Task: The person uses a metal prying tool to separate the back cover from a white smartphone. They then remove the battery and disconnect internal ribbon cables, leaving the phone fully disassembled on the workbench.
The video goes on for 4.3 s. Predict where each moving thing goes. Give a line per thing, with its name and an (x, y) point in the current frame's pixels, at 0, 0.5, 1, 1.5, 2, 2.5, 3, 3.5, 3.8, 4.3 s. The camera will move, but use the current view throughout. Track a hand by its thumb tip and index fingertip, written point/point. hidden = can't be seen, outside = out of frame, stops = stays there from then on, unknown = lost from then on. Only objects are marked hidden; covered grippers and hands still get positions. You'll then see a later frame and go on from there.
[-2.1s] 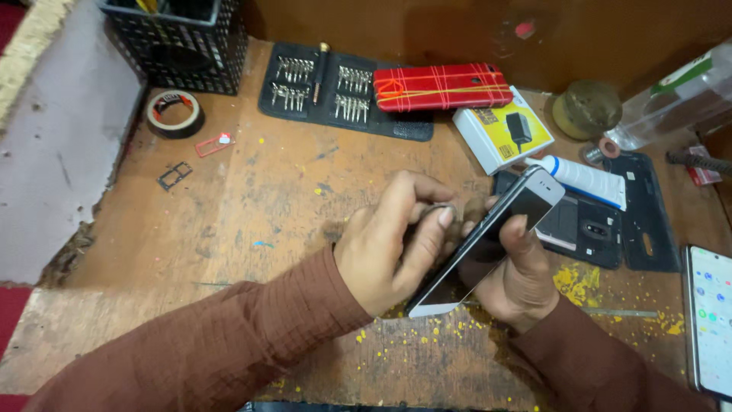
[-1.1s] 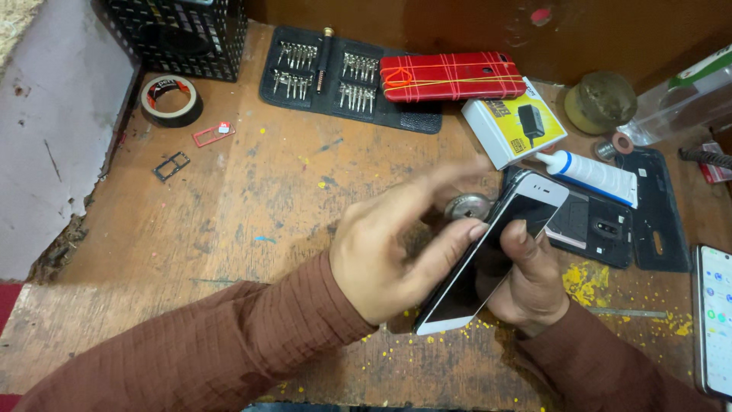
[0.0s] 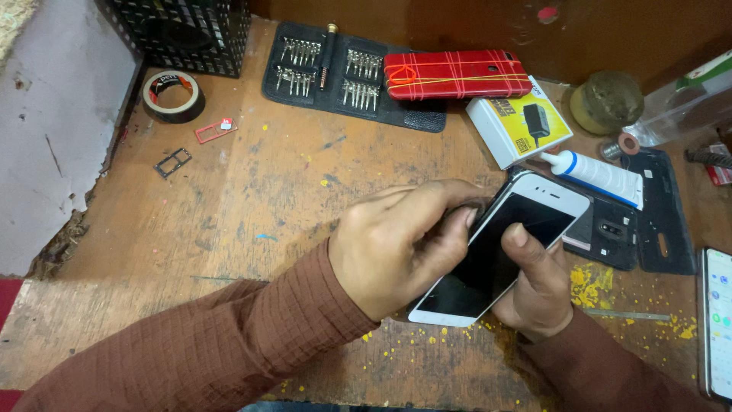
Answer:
white smartphone: (499, 250) (508, 253) (502, 258) (510, 245) (516, 251) (513, 260) (515, 254) (517, 254) (515, 250) (505, 248)
round metal prying tool: (474, 212) (473, 214) (460, 218) (461, 222) hidden hidden hidden hidden hidden hidden
left hand: (466, 221)/(476, 194) (459, 223)/(460, 210) (456, 231)/(451, 210) (452, 232)/(448, 217) (453, 247)/(443, 226) (456, 255)/(443, 243) (462, 269)/(445, 253) (471, 275)/(471, 224) (474, 282)/(469, 226) (479, 288)/(468, 217)
right hand: (515, 230)/(495, 204) (506, 246)/(507, 207) (498, 248)/(490, 222) (511, 232)/(516, 190) (509, 242)/(519, 206) (499, 252)/(499, 225) (513, 251)/(502, 215) (525, 246)/(494, 226) (530, 247)/(494, 235) (534, 246)/(497, 235)

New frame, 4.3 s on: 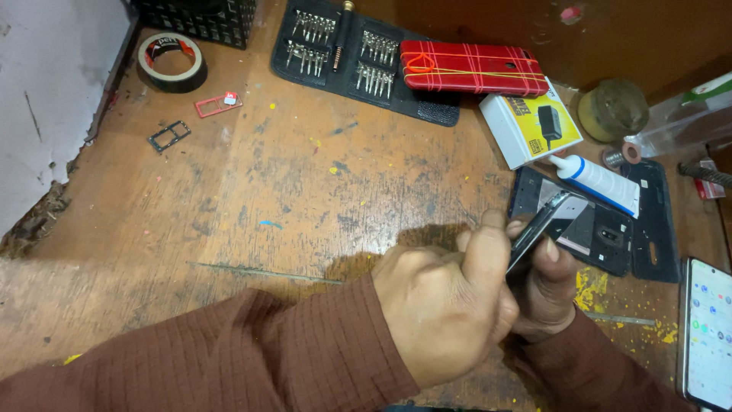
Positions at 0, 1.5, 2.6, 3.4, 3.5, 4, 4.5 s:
white smartphone: (520, 250) (533, 260) (518, 257) (488, 272) (488, 268) (494, 270) (509, 258)
round metal prying tool: hidden hidden hidden (476, 212) (477, 210) (488, 221) hidden
left hand: (504, 292)/(498, 218) (495, 254)/(480, 239) (500, 260)/(479, 246) (474, 230)/(458, 209) (476, 231)/(460, 210) (489, 238)/(471, 219) (440, 181)/(424, 173)
right hand: (551, 250)/(512, 236) (508, 258)/(512, 228) (508, 261)/(495, 223) (489, 252)/(487, 213) (492, 250)/(490, 212) (529, 260)/(493, 213) (580, 239)/(511, 236)

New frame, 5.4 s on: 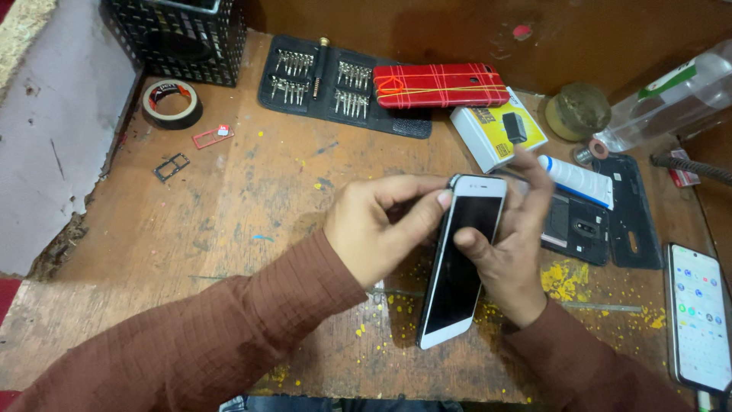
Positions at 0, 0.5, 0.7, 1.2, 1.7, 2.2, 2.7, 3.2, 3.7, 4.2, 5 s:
white smartphone: (462, 260) (472, 281) (472, 282) (470, 279) (471, 277) (484, 261) (500, 254) (534, 233) (532, 243) (524, 206) (524, 198)
black phone back cover: hidden hidden hidden hidden hidden hidden hidden hidden (526, 237) (515, 191) (508, 185)
left hand: (442, 203)/(451, 191) (455, 232)/(467, 204) (459, 240)/(468, 200) (459, 248)/(468, 202) (455, 259)/(467, 200) (460, 282)/(477, 217) (456, 309)/(485, 229) (485, 305)/(480, 224) (483, 328)/(477, 218) (463, 278)/(468, 182) (456, 253)/(470, 176)
right hand: (466, 238)/(506, 158) (484, 220)/(470, 190) (486, 216)/(470, 195) (482, 216)/(472, 193) (461, 224)/(476, 195) (480, 209)/(499, 192) (508, 199)/(520, 183) (581, 187)/(576, 178) (596, 215)/(572, 166) (503, 236)/(497, 154) (507, 217)/(488, 153)

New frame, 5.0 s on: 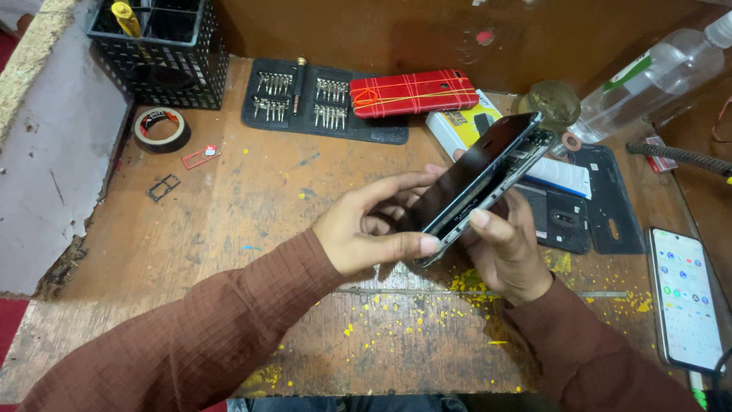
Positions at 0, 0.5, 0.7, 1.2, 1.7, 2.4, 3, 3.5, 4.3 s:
white smartphone: (489, 195) (493, 206) (498, 206) (469, 205) (447, 227) (432, 235) stops
black phone back cover: (469, 183) (468, 187) (469, 188) (412, 103) (371, 114) (305, 155) stops
black phone battery: hidden hidden hidden (460, 220) (440, 241) (427, 246) stops
left hand: (426, 251)/(438, 178) (435, 261)/(416, 176) (442, 257)/(416, 169) (344, 141)/(385, 141) (323, 123)/(337, 102) (280, 121)/(283, 115) (272, 126)/(258, 108) (375, 237)/(374, 210) (324, 134)/(300, 128)
right hand: (470, 213)/(457, 155) (464, 218)/(451, 159) (467, 208)/(449, 167) (475, 231)/(443, 159) (458, 239)/(418, 187) (451, 229)/(436, 166) (450, 233)/(442, 166) stops

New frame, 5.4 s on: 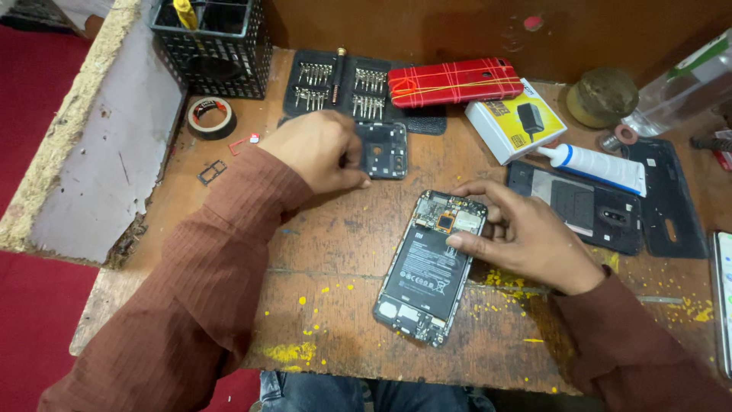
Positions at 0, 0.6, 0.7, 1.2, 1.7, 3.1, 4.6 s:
black phone back cover: (349, 149) (343, 200) (343, 200) (341, 198) (348, 222) (360, 226) (360, 226)
black phone battery: (427, 272) (424, 272) (423, 272) (423, 272) (423, 272) (423, 272) (431, 288)
round metal prying tool: hidden (346, 180) (345, 180) (302, 132) hidden (299, 141) (299, 141)
left hand: (365, 186)/(339, 171) (351, 194)/(354, 168) (343, 194)/(339, 175) (325, 144)/(306, 126) (346, 207)/(310, 188) (412, 256)/(421, 222) (419, 313)/(442, 275)
right hand: (450, 243)/(456, 193) (448, 231)/(453, 198) (449, 228)/(454, 199) (456, 224)/(457, 200) (456, 224)/(458, 202) (439, 288)/(446, 203) (461, 296)/(437, 202)

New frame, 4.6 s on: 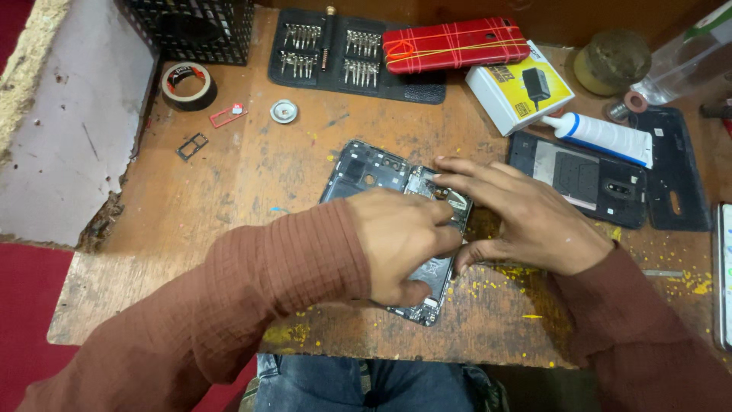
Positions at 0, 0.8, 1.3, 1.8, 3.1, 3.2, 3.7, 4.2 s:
white smartphone: (426, 250) (425, 214) (421, 234) (416, 236) (423, 239) stops
black phone back cover: (357, 200) (357, 200) (357, 200) (357, 200) (357, 200) (357, 200) (342, 217) (329, 186)
black phone battery: (430, 268) (433, 219) (443, 230) (424, 146) (272, 121) (271, 121) (263, 116) (263, 116)
left hand: (417, 294)/(441, 255) (458, 288)/(452, 273) (429, 254)/(428, 238) (391, 180)/(411, 151) (267, 108)/(287, 88) (334, 150)/(332, 100) (332, 232)/(360, 156) (380, 182)/(372, 146)
right hand: (459, 275)/(435, 176) (469, 257)/(438, 175) (465, 231)/(440, 178) (445, 246)/(437, 177) (450, 229)/(449, 193) (450, 229)/(449, 191) (456, 213)/(457, 180) (472, 193)/(467, 177)

